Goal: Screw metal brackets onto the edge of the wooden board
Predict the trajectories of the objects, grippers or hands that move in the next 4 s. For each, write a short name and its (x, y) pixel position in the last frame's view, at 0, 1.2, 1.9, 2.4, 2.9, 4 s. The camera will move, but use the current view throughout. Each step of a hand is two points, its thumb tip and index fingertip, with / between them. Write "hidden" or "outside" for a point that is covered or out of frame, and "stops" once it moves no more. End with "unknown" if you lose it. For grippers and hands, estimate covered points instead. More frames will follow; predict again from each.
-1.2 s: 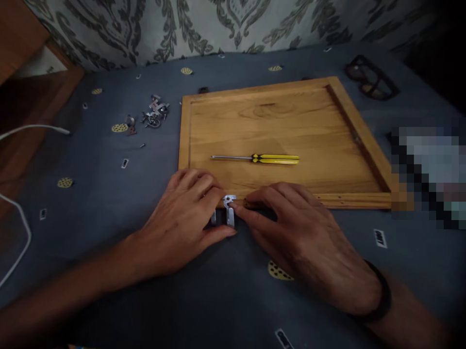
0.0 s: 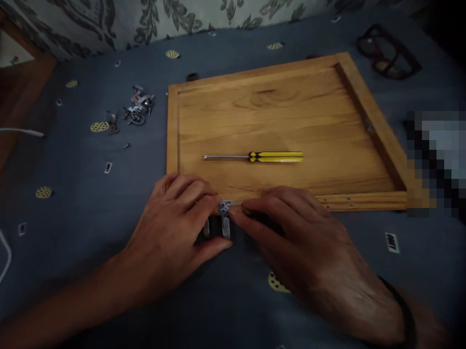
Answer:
metal three-hook bracket: (216, 216) (216, 216) (216, 215) (204, 215) stops
right hand: (255, 223)/(231, 217) (249, 225)/(230, 218) (247, 228)/(232, 221) (249, 227)/(229, 223) (244, 229)/(227, 224) (247, 226)/(227, 225)

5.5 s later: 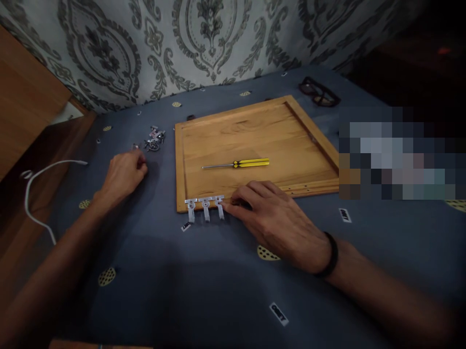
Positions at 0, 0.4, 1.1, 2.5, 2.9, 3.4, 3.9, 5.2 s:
yellow and black screwdriver: (240, 164) (240, 164) (240, 164) (240, 164) (240, 164) (240, 164) (240, 164) (266, 137)
left hand: (144, 167)/(148, 166) (207, 191)/(210, 193) (213, 195)/(218, 200) (216, 195)/(214, 197) (224, 218)/(209, 197) (228, 224)/(214, 203) (225, 221)/(215, 205) (225, 220)/(214, 206)
right hand: (237, 208)/(226, 211) (237, 209)/(225, 210) (235, 209)/(224, 209) (236, 209)/(224, 209) (236, 210)/(226, 210) (234, 211)/(226, 211) (234, 212)/(226, 212) (288, 81)/(302, 101)

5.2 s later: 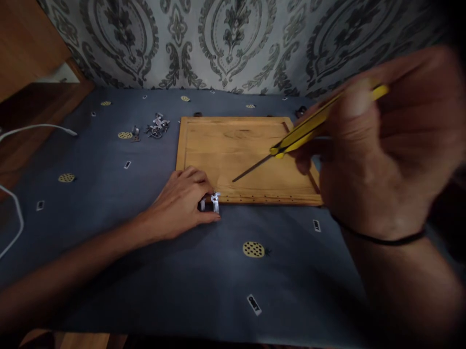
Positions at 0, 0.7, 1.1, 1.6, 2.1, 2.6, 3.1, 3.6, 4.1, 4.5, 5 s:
yellow and black screwdriver: (299, 137) (245, 172) (245, 172) (245, 172) (245, 172) (245, 172) (245, 172) (245, 172) (245, 172) (245, 172) (250, 171)
right hand: (333, 91)/(332, 113) (229, 177)/(229, 177) (215, 194)/(207, 192) (213, 195)/(213, 198) (214, 197)/(209, 194) (214, 197)/(213, 198) (215, 196)/(209, 196) (214, 198)/(213, 196) (215, 196)/(212, 197) (213, 197)/(212, 198) (256, 175)/(252, 165)

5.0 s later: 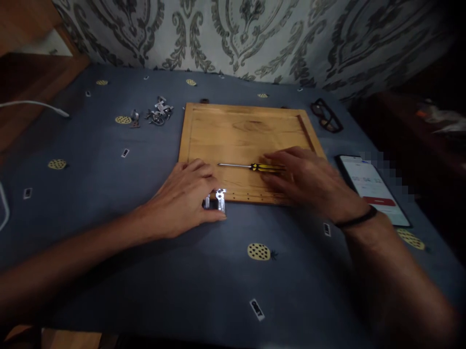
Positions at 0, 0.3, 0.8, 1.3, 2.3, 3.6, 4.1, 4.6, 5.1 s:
yellow and black screwdriver: (259, 167) (260, 168) (311, 146) (279, 166) (251, 164) (247, 162) (260, 151) (252, 158) (251, 162)
right hand: (265, 171)/(261, 159) (278, 176)/(272, 170) (358, 120)/(338, 130) (301, 149)/(301, 153) (240, 150)/(262, 161) (235, 168)/(243, 160) (253, 142)/(259, 147) (239, 153)/(248, 158) (230, 175)/(242, 167)

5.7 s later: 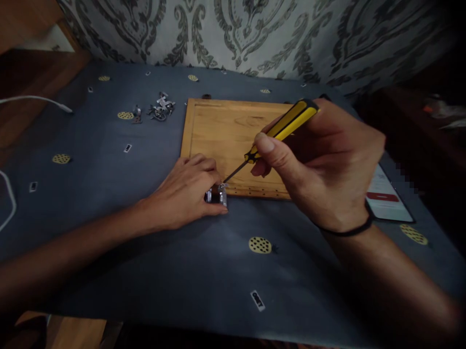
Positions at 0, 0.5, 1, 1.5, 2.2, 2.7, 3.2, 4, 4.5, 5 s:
yellow and black screwdriver: (268, 142) (257, 149) (256, 157) (279, 138) (257, 149) (273, 140) (261, 147) (256, 150) (273, 145) (263, 148)
right hand: (247, 141)/(268, 146) (233, 154)/(257, 158) (234, 172)/(245, 164) (246, 140)/(266, 148) (231, 154)/(249, 155) (245, 140)/(263, 148) (231, 152)/(255, 155) (230, 157)/(246, 152) (239, 146)/(267, 159) (231, 150)/(259, 162)

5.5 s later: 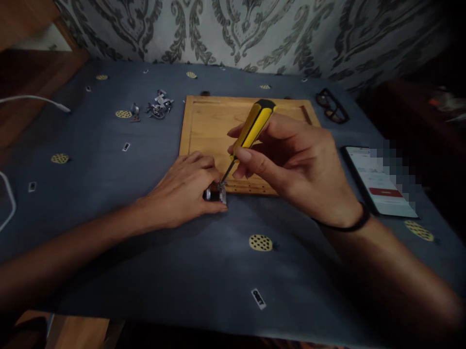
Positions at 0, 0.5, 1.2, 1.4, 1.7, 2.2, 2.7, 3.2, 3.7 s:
yellow and black screwdriver: (245, 143) (283, 132) (254, 143) (253, 144) (254, 149) (271, 138) (257, 143) (254, 146) (304, 122)
right hand: (226, 156)/(238, 149) (232, 149)/(266, 151) (227, 153)/(259, 157) (223, 161)/(246, 154) (228, 170)/(236, 167) (237, 138)/(261, 155) (227, 150)/(246, 159) (223, 164)/(236, 152) (264, 116)/(274, 149)

